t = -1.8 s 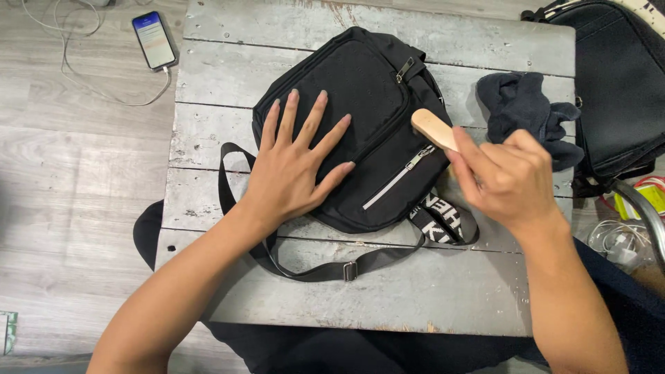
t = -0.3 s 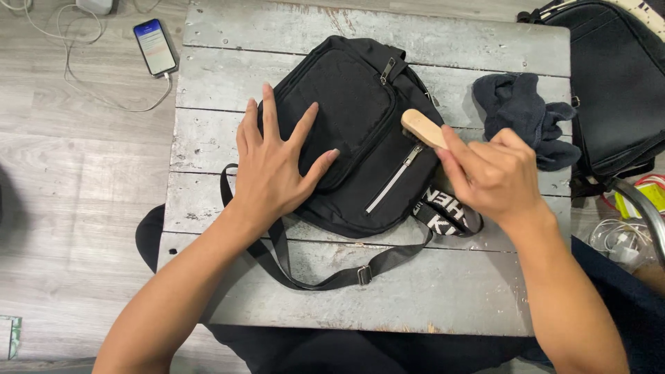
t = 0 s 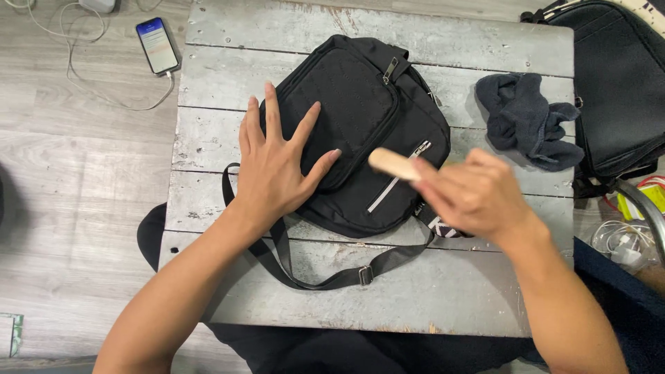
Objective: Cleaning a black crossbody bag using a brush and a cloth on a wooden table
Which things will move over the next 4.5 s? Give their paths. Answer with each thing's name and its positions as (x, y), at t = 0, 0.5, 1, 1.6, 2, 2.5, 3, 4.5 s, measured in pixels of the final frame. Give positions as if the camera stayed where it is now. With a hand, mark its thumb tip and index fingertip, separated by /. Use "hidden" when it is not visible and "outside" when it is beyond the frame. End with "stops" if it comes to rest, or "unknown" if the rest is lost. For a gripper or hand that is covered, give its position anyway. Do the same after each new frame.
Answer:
wooden brush: (403, 168) (433, 147) (402, 171) (486, 103) (461, 120) (451, 107) stops
dark gray cloth: (526, 118) (526, 118) (526, 118) (526, 118) (526, 118) (520, 92) (396, 102) (403, 145)
left hand: (335, 153)/(318, 105) (335, 152)/(318, 104) (334, 153)/(318, 103) (353, 198)/(362, 140) (351, 176)/(353, 128) (326, 151)/(307, 104) (332, 161)/(339, 120) (333, 162)/(345, 125)
right hand: (419, 179)/(406, 161) (445, 158)/(443, 143) (420, 186)/(409, 162) (488, 120)/(498, 99) (458, 132)/(469, 103) (513, 118)/(519, 78) (399, 127)/(402, 102) (426, 162)/(417, 138)

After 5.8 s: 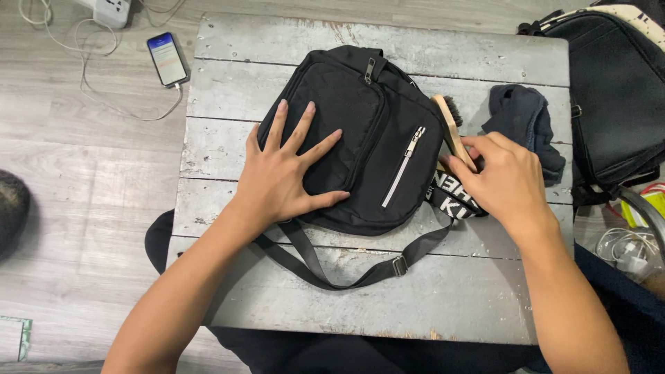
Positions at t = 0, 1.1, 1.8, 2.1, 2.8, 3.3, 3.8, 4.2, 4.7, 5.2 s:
black quilted crossbody bag: (350, 139) (340, 121) (324, 118) (323, 116) (333, 116) (320, 126) (323, 120) stops
wooden brush: (454, 133) (433, 173) (454, 161) (411, 223) (393, 247) (430, 215) (399, 167) (415, 147) (392, 174) (385, 183)
left hand: (345, 198)/(340, 131) (340, 170)/(318, 123) (341, 202)/(338, 135) (352, 166)/(333, 124) (306, 135)/(292, 83) (296, 155)/(264, 115) (349, 180)/(350, 131) (360, 204)/(345, 126) (356, 207)/(351, 152) (351, 212)/(351, 152)
right hand: (453, 159)/(461, 145) (431, 176)/(454, 177) (417, 180)/(453, 176) (395, 238)/(421, 219) (383, 227)/(408, 227) (442, 222)/(450, 209) (408, 184)/(416, 182) (420, 164)/(429, 161) (398, 192)/(409, 192) (393, 200)/(407, 200)

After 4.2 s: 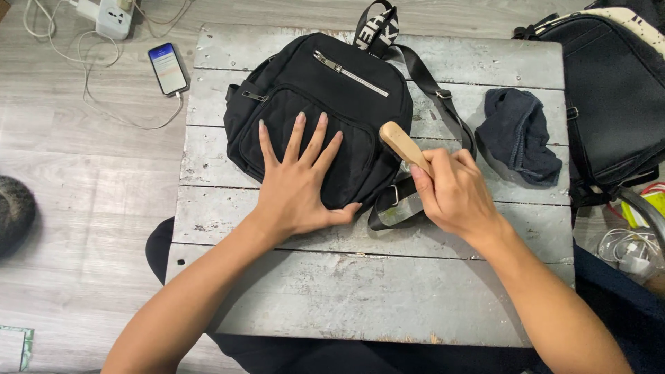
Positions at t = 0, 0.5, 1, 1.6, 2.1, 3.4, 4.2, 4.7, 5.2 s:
black quilted crossbody bag: (319, 123) (318, 121) (318, 122) (318, 121) (319, 121) (307, 128) stops
wooden brush: (410, 152) (389, 179) (383, 188) (371, 202) (372, 206) (418, 143) (376, 185) (409, 147) (374, 189)
left hand: (357, 209)/(341, 132) (354, 212)/(348, 157) (349, 217)/(348, 158) (347, 219)/(346, 158) (348, 216)/(347, 157) (353, 206)/(342, 135) (349, 194)/(353, 147) (345, 186)/(354, 151) (332, 195)/(348, 157)
right hand: (417, 169)/(425, 165) (395, 196)/(407, 196) (391, 204)/(404, 204) (378, 218)/(394, 217) (383, 219)/(395, 218) (418, 163)/(438, 162) (386, 199)/(394, 202) (411, 166)/(427, 165) (384, 204)/(390, 203)

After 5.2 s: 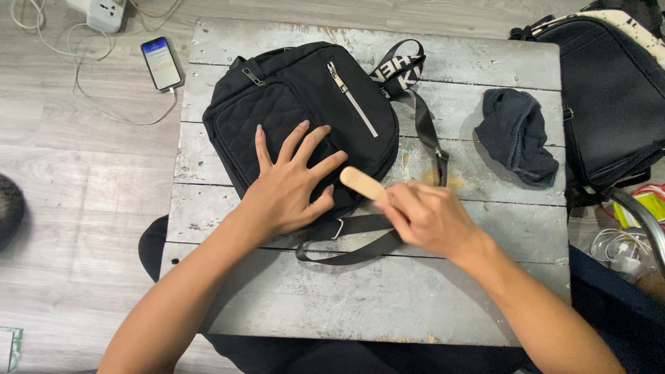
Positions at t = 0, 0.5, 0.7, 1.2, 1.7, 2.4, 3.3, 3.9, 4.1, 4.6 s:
wooden brush: (372, 188) (387, 162) (364, 198) (407, 155) (377, 197) (373, 193) (418, 147) (371, 190) (417, 146) (404, 157)
left hand: (330, 194)/(346, 155) (329, 193)/(342, 158) (329, 193)/(344, 157) (352, 224)/(345, 158) (337, 195)/(347, 163) (339, 195)/(345, 166) (340, 191)/(344, 164) stops
right hand: (382, 204)/(388, 202) (399, 185)/(405, 182) (376, 214)/(383, 212) (412, 169)/(421, 165) (382, 212)/(394, 207) (378, 208)/(391, 204) (416, 168)/(430, 169) (372, 209)/(387, 203) (414, 167)/(431, 165) (404, 178)/(417, 180)

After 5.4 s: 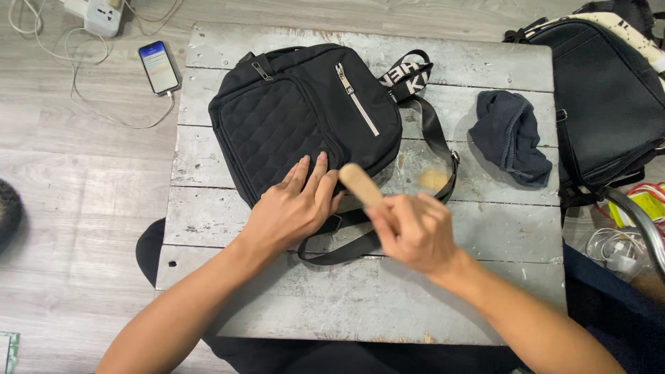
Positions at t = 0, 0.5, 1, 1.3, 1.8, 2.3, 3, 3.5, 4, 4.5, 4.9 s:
black quilted crossbody bag: (304, 127) (304, 125) (313, 122) (313, 124) (310, 122) (302, 117) (307, 118) (315, 123) stops
wooden brush: (366, 191) (380, 176) (431, 135) (390, 169) (421, 145) (454, 125) (383, 182) (414, 152) (386, 192) (426, 144) (417, 151)
left hand: (338, 191)/(332, 171) (334, 190)/(331, 171) (333, 192)/(330, 175) (334, 191)/(331, 175) (335, 190)/(330, 173) (309, 191)/(311, 178) (332, 188)/(344, 158) (330, 192)/(345, 160) (327, 191)/(344, 163) (327, 189)/(344, 163) (319, 189)/(346, 166)
right hand: (372, 213)/(384, 212) (384, 198)/(398, 195) (427, 150)/(441, 155) (395, 191)/(407, 186) (418, 166)/(431, 169) (451, 143)/(462, 153) (384, 199)/(400, 195) (414, 174)/(425, 177) (387, 212)/(402, 209) (425, 165)/(434, 173) (418, 174)/(428, 180)

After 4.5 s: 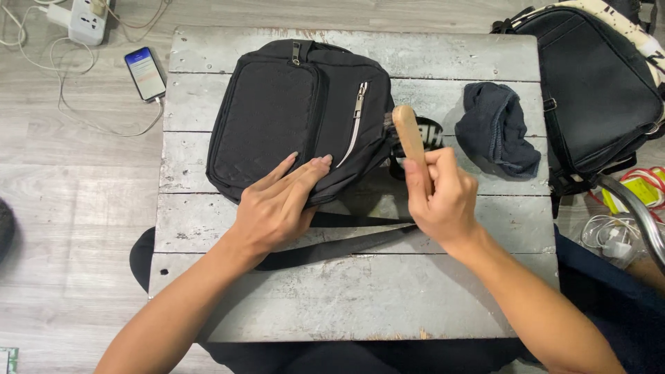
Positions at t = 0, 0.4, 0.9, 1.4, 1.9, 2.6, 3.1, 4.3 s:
wooden brush: (412, 140) (403, 148) (416, 137) (389, 164) (397, 156) (389, 161) (381, 171) (412, 137)
left hand: (313, 190)/(329, 164) (305, 190)/(330, 166) (348, 199)/(354, 167) (349, 191)/(357, 171) (343, 189)/(344, 167) (330, 185)/(333, 166) (332, 188)/(332, 168) (352, 192)/(332, 154)
right hand: (411, 161)/(422, 169) (405, 170)/(416, 176) (420, 157)/(423, 161) (392, 184)/(407, 178) (397, 182)/(410, 184) (389, 186)/(403, 183) (386, 195)/(401, 189) (425, 151)/(419, 145)

